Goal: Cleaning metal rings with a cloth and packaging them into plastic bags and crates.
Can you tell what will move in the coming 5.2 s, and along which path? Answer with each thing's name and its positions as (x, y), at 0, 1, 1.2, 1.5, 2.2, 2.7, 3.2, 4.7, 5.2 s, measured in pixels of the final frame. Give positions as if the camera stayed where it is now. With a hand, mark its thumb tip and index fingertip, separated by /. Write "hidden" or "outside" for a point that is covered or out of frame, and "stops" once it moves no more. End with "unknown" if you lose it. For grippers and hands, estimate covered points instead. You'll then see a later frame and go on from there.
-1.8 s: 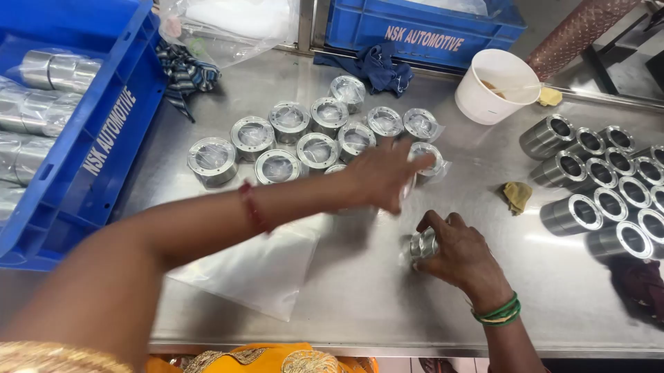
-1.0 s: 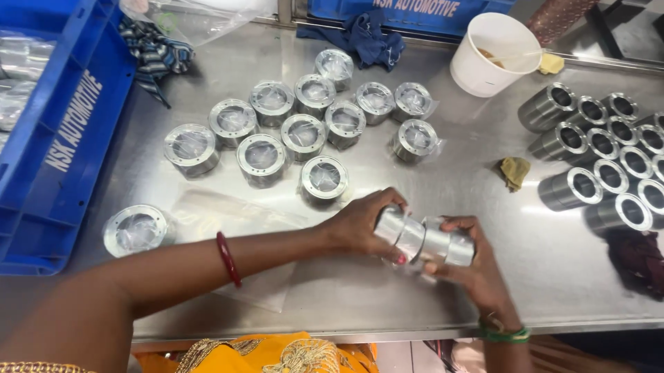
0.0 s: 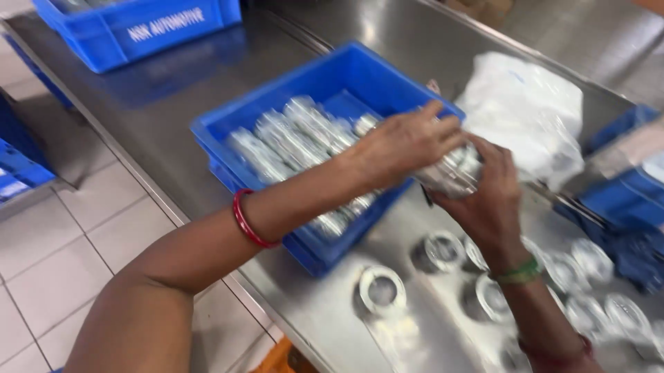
bagged metal ring stack: (444, 166) (347, 115) (362, 126) (349, 116) (343, 104) stops
bagged metal ring stack: (460, 174) (358, 120) (385, 134) stops
bagged metal ring: (490, 298) (490, 298) (490, 298) (490, 298) (490, 290) (539, 302) (559, 301) (433, 120) (397, 105)
bagged metal ring: (547, 352) (547, 352) (547, 352) (547, 352) (549, 352) (562, 300) outside (455, 140) (430, 136)
bagged metal ring: (529, 293) (529, 293) (529, 293) (529, 293) (529, 293) (538, 299) (547, 305) (438, 129) (401, 116)
bagged metal ring: (579, 306) (579, 306) (579, 306) (579, 306) (579, 306) (575, 353) outside (445, 136) (406, 125)
left hand: (419, 150)/(470, 132) (336, 118)/(360, 104) (335, 116)/(362, 108) (326, 109)/(362, 93) (468, 305)/(496, 273) (519, 316)/(538, 265) (534, 324)/(571, 286) (407, 116)/(460, 94) (397, 126)/(406, 105)
right hand: (428, 192)/(468, 138) (344, 128)/(362, 105) (361, 160)/(365, 142) (548, 297)/(547, 279) (528, 349)/(568, 318) (550, 323)/(555, 286) outside (427, 158)/(460, 101) (402, 134)/(414, 110)

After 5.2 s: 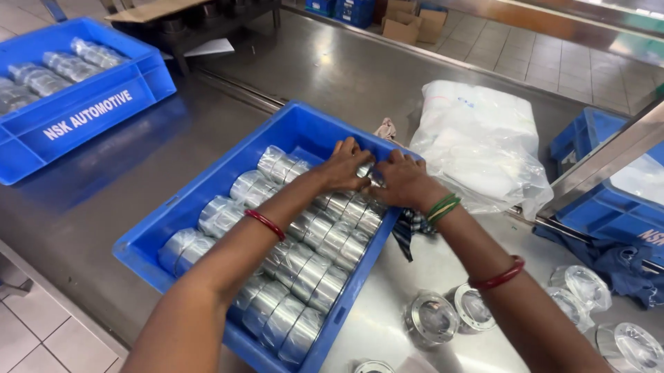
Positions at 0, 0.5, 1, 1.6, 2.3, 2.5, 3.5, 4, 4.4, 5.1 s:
bagged metal ring: (364, 169) (365, 176) (371, 181) (378, 188) (378, 188) (378, 188) (378, 188) hidden hidden hidden
bagged metal ring: (407, 197) (386, 187) (384, 182) (384, 182) (384, 182) (384, 182) hidden hidden hidden hidden
bagged metal ring: (432, 318) (432, 318) (432, 318) (436, 321) (506, 311) (520, 319) (453, 234) (317, 154) (325, 154) hidden
bagged metal ring: (472, 308) (472, 308) (472, 308) (472, 308) (493, 328) (498, 332) (457, 232) (324, 156) (334, 158) hidden
bagged metal ring: (522, 291) (522, 291) (522, 291) (522, 291) (537, 342) outside (464, 235) (332, 158) (345, 162) hidden
bagged metal ring: hidden hidden hidden (590, 354) (560, 345) outside (474, 240) (338, 161) hidden hidden
blue crate of bagged rings: (275, 243) (275, 243) (275, 243) (275, 243) (275, 243) (275, 243) (275, 243) (275, 243) (275, 243) (293, 239)
left hand: (368, 183)/(373, 158) (364, 170)/(370, 158) (360, 175)/(357, 176) (445, 336)/(452, 280) (497, 334)/(505, 285) (514, 345)/(516, 300) (424, 220)/(466, 188) (301, 153)/(329, 133) (309, 163)/(331, 147) (185, 215)/(164, 185)
right hand: (376, 192)/(382, 164) (384, 185)/(383, 181) (528, 323)/(500, 267) (560, 369)/(574, 331) (541, 369)/(540, 319) outside/(590, 361) (447, 261)/(478, 209) (316, 178)/(339, 135) (343, 170)/(339, 154) (355, 241)/(353, 255)

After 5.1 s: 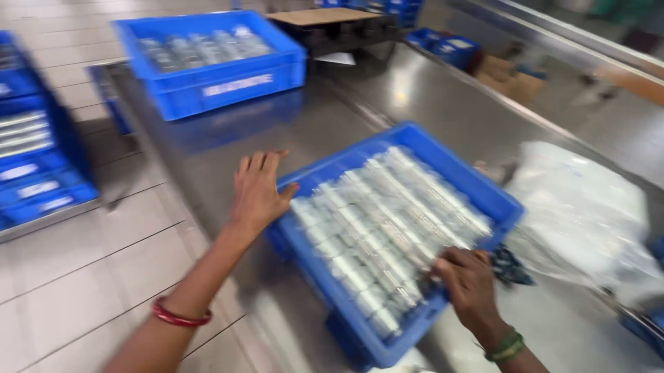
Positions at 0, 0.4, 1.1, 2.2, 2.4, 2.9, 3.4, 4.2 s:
blue crate of bagged rings: (389, 238) (399, 241) (388, 211) (277, 134) stops
blue striped cloth: (508, 266) (508, 266) (508, 266) (508, 266) (495, 257) (307, 338) (399, 200) (591, 311)
left hand: (298, 188)/(292, 157) (288, 213)/(283, 205) (245, 312)/(222, 297) (250, 272)/(236, 249) (245, 265)/(230, 243) (233, 268)/(220, 251) (230, 268)/(222, 257) outside/(351, 346)
right hand: (443, 262)/(433, 276) (468, 267)/(457, 289) (453, 222)/(451, 228) (412, 223)/(412, 209) (480, 255)/(486, 237) outside/(293, 360) (377, 207)/(384, 195) (563, 305)/(561, 296)

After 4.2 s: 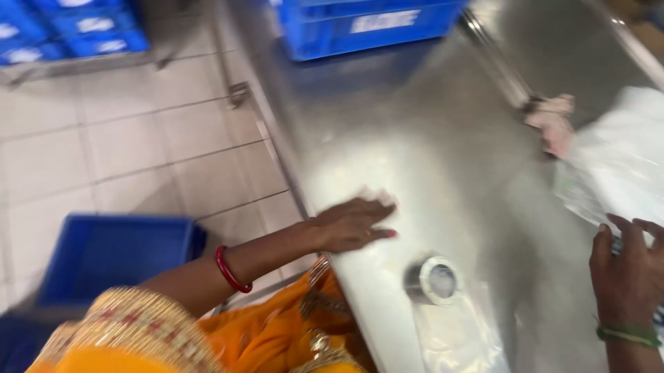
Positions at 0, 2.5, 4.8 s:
empty blue crate: hidden outside (276, 138)
left hand: (392, 233)/(390, 218) outside (400, 193)/(389, 169)

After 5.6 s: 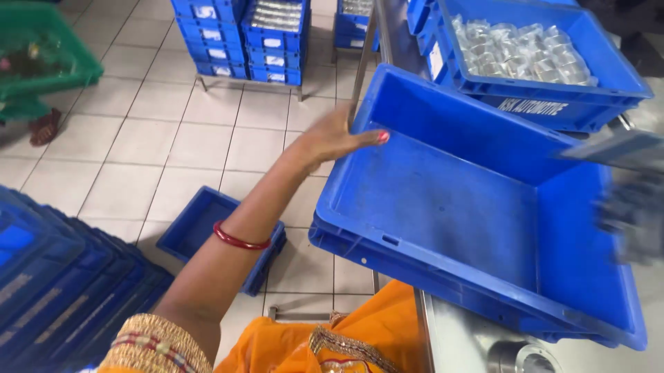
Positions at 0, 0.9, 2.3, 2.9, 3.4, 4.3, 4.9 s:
blue striped cloth: hidden (536, 148) (516, 342) outside stops
empty blue crate: (477, 207) (562, 242) (582, 227) (556, 243) (574, 218) stops
left hand: (387, 141)/(357, 101) (376, 268)/(380, 151) (439, 242)/(392, 180) (430, 195)/(435, 199) (388, 200)/(396, 203) outside outside

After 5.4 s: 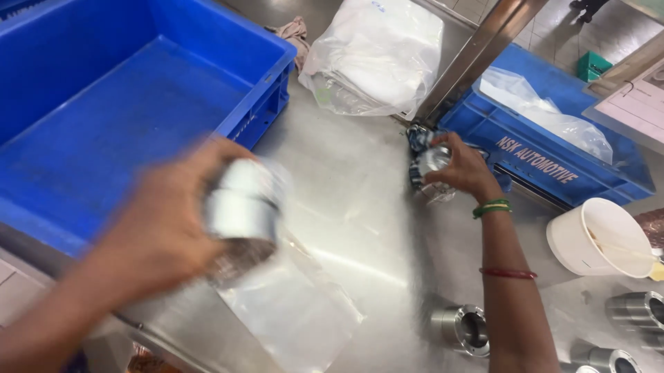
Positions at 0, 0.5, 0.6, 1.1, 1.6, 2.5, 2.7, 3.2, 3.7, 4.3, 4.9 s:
bagged metal ring: (249, 186) (99, 153) (140, 182) (120, 221) (110, 213) stops
bagged metal ring: (242, 226) (100, 190) (133, 211) (141, 232) (132, 222) stops
bagged metal ring: (435, 162) (450, 182) (442, 188) (411, 227) (144, 107) (99, 205) (81, 204) stops
bagged metal ring: (437, 186) (427, 196) (424, 192) (389, 234) (96, 123) (73, 198) (53, 192) stops
bare steel ring: (462, 329) (462, 329) (462, 329) (462, 329) (462, 329) (462, 329) (462, 329) (460, 339) (408, 312) (354, 354) (312, 312)
clear plastic bag: (296, 306) (296, 306) (296, 306) (296, 306) (296, 306) (296, 306) (296, 306) (284, 293) (285, 287) (288, 284) (296, 292)
left hand: (269, 253)/(259, 179) (101, 180)/(74, 129) (122, 188)/(123, 150) (177, 185)/(156, 214) (22, 68)/(70, 111) (142, 174)/(133, 168) (128, 161)/(115, 137) outside/(321, 356) outside/(316, 338) (318, 338)/(312, 334) (389, 358)/(382, 344)
right hand: (423, 184)/(436, 151) (438, 197)/(450, 160) (427, 206)/(442, 170) (394, 244)/(409, 208) (179, 149)/(170, 91) (296, 177)/(296, 163) (433, 282)/(438, 270) (437, 360)/(486, 355) (379, 321)/(415, 283) (359, 372)/(365, 319) (351, 352)/(372, 335)

